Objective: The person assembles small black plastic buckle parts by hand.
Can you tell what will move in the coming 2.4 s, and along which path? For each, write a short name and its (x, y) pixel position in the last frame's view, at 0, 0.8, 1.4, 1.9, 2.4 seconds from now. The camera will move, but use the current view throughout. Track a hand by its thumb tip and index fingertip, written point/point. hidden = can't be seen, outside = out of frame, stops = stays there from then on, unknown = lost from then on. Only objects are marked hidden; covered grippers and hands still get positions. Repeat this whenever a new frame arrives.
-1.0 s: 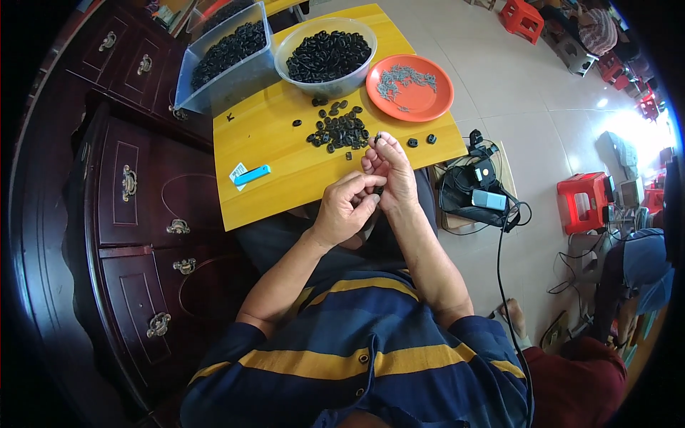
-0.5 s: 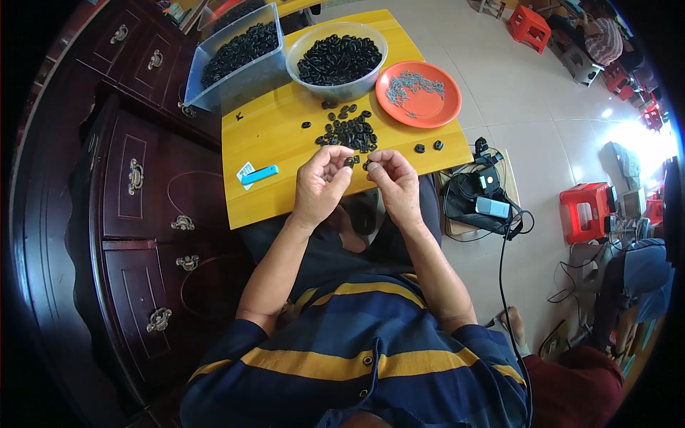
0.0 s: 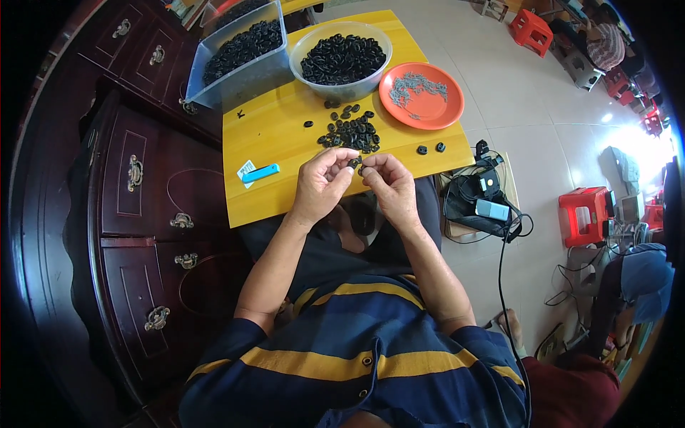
left hand: (348, 171)/(354, 157) (355, 173)/(366, 158) (365, 174)/(369, 153) stops

